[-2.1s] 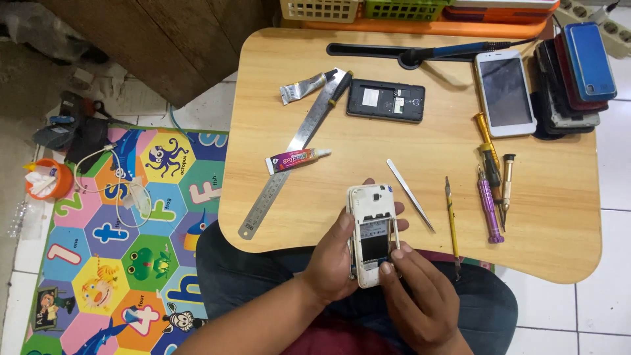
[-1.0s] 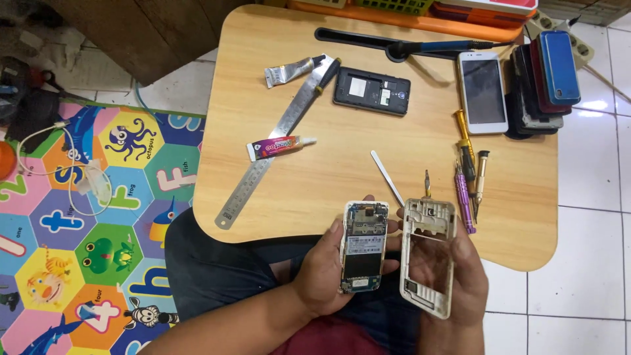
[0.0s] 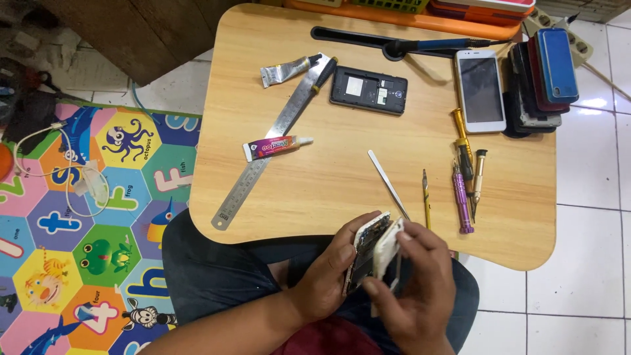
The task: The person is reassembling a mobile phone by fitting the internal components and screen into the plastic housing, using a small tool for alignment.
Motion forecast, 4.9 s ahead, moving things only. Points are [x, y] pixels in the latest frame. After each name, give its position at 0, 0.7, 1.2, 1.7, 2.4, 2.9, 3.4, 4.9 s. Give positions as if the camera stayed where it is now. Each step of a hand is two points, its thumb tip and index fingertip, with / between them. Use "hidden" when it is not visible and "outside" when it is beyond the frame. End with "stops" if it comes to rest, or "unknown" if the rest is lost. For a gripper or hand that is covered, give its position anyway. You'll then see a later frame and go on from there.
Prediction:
white phone body with screen and circuit board: [365, 253] [360, 251] [363, 254] [375, 260] [378, 261] [378, 263] [368, 267] [373, 283]
white plastic phone housing frame: [387, 262] [415, 276] [432, 276] [399, 268] [388, 266] [381, 267] [372, 267] [374, 287]
left hand: [350, 246]/[382, 215] [342, 237]/[379, 213] [342, 236]/[378, 215] [360, 258]/[391, 226] [354, 263]/[390, 225] [358, 265]/[389, 226] [355, 252]/[389, 224] [363, 294]/[386, 271]
right hand: [365, 280]/[397, 236] [446, 269]/[422, 229] [476, 268]/[446, 229] [385, 289]/[410, 245] [368, 283]/[401, 244] [368, 287]/[400, 243] [370, 272]/[391, 238] [396, 275]/[389, 274]

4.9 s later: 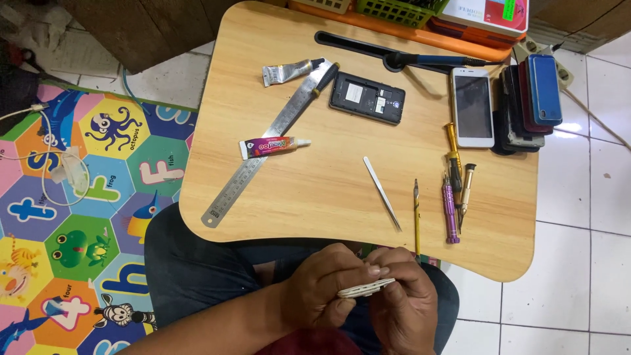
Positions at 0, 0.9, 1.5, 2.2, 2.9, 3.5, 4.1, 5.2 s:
white phone body with screen and circuit board: [365, 287] [373, 293] [380, 290] [368, 266] [364, 266] [370, 283] [361, 277] [351, 211]
white plastic phone housing frame: [366, 291] [373, 296] [380, 293] [366, 275] [363, 276] [367, 292] [358, 288] [350, 218]
left hand: [356, 298]/[379, 275] [366, 292]/[378, 289] [379, 295]/[384, 285] [353, 286]/[355, 269] [341, 283]/[343, 268] [359, 310]/[368, 290] [350, 303]/[354, 281] [347, 216]/[348, 213]
right hand: [388, 280]/[380, 278] [396, 304]/[393, 299] [400, 295]/[401, 288] [363, 285]/[369, 273] [364, 284]/[377, 269] [366, 301]/[370, 285] [363, 300]/[368, 281] [355, 220]/[355, 212]

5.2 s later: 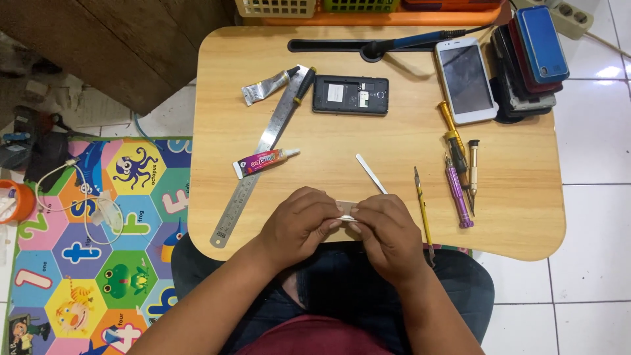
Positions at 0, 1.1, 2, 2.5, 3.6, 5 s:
white phone body with screen and circuit board: [345, 211] [352, 212] stops
white plastic phone housing frame: [345, 218] [352, 219] [360, 220] [360, 223] [359, 222] [355, 221]
thin yellow craft knife: [424, 213] [424, 213] [424, 180] [482, 234] [427, 149] [427, 149]
silver metal tweezers: [374, 177] [374, 177] [374, 177] [374, 177] [386, 167] [439, 243]
left hand: [341, 217]/[343, 214] [348, 223]/[349, 216] stops
right hand: [350, 220]/[349, 212] [352, 222]/[358, 214] [420, 193]/[414, 187] [454, 223]/[464, 204] [396, 184]/[396, 154] [404, 237]/[407, 227]

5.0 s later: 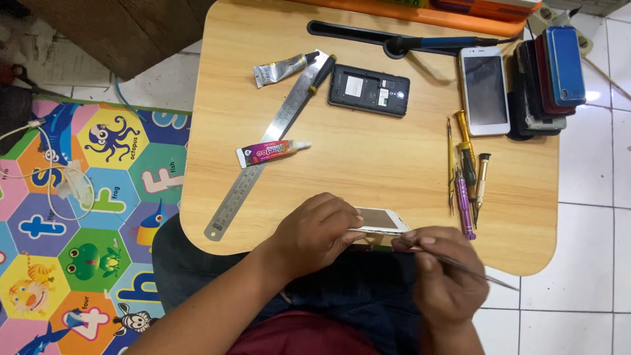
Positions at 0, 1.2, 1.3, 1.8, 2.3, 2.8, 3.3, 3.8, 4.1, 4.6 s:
silver metal tweezers: [459, 265] [426, 244] [422, 238] [405, 269] [408, 208] [401, 199] [405, 238] [382, 251] [389, 256] [447, 239]
left hand: [361, 233]/[356, 225] [361, 236]/[360, 224] [361, 237]/[358, 226] [361, 236]/[360, 227] [360, 238]/[360, 231] [365, 237]/[355, 235] [358, 240]/[355, 238] [357, 239]/[354, 237] [358, 237]/[355, 235] [360, 238]/[358, 233]
right hand: [420, 253]/[424, 243] [401, 242]/[402, 235] [398, 240]/[398, 233] [389, 257]/[392, 253] [398, 218]/[393, 219] [389, 208]/[381, 198] [402, 237]/[394, 217] [374, 244]/[369, 229] [368, 238]/[371, 230] [434, 248]/[424, 232]

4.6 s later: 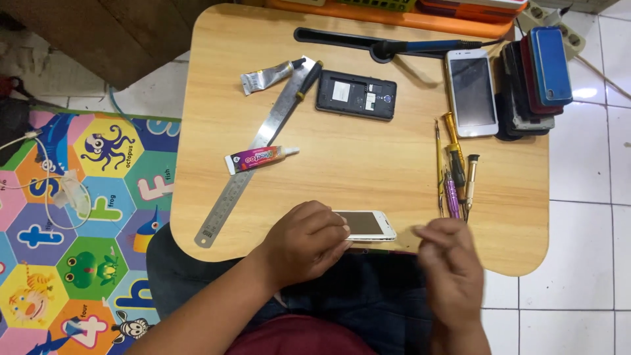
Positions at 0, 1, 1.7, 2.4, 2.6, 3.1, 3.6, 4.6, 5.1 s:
white phone body with screen and circuit board: [356, 224] [356, 229] [359, 229] [361, 251] [366, 251] [365, 258] [363, 246] [355, 223] [357, 212]
white plastic phone housing frame: [357, 237] [357, 239] [360, 234] [362, 263] [366, 262] [371, 267] [369, 254] [357, 232] [361, 211]
silver metal tweezers: [434, 240] [392, 259] [395, 254] [431, 293] [433, 299] [430, 317] [424, 296] [420, 255] [425, 227]
left hand: [349, 241]/[347, 235] [346, 245]/[346, 240] [354, 237]/[354, 232] [354, 264]/[352, 256] [360, 267]/[359, 257] [388, 295]/[385, 284] [382, 272]/[382, 268] [363, 245]/[363, 234] [367, 244]/[378, 185]
right hand: [424, 250]/[414, 234] [369, 241]/[371, 235] [369, 238]/[370, 227] [385, 274]/[386, 262] [393, 273]/[394, 265] [389, 289]/[390, 272] [388, 271]/[390, 257] [380, 241]/[387, 222] [388, 215]/[390, 216]

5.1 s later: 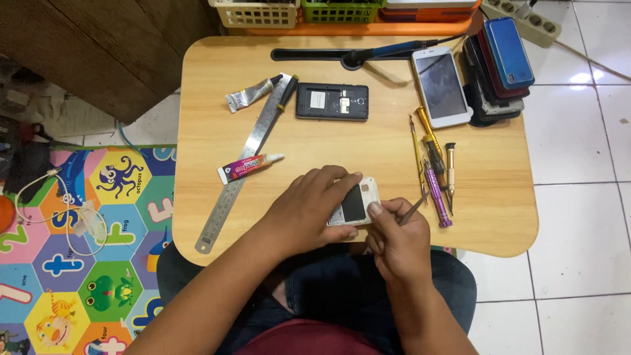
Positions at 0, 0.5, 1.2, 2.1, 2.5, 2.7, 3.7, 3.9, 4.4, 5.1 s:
white phone body with screen and circuit board: [342, 205] [337, 193] [336, 190] [334, 192] [337, 191] [342, 192] [342, 181] [340, 187] [331, 190] [341, 209]
white plastic phone housing frame: [345, 204] [340, 193] [337, 190] [335, 192] [339, 191] [344, 192] [343, 184] [342, 190] [332, 193] [340, 211]
silver metal tweezers: [410, 212] [419, 233] [438, 270] [360, 215] [357, 217] [358, 213] [361, 205] [358, 211] [425, 204] [418, 276]
left hand: [352, 233]/[355, 176] [344, 219]/[353, 171] [327, 211]/[331, 177] [319, 200]/[328, 167] [325, 203]/[325, 177] [325, 185]/[323, 178] [337, 194]/[347, 160] [327, 199]/[325, 160] [317, 228]/[332, 156] [322, 239]/[362, 191]
right hand: [373, 206]/[376, 207] [415, 243]/[404, 216] [418, 266]/[410, 251] [363, 216]/[358, 209] [365, 220]/[358, 205] [374, 222]/[357, 203] [365, 208]/[359, 201] [363, 218]/[355, 208] [415, 202]/[398, 192] [394, 270]/[394, 265]

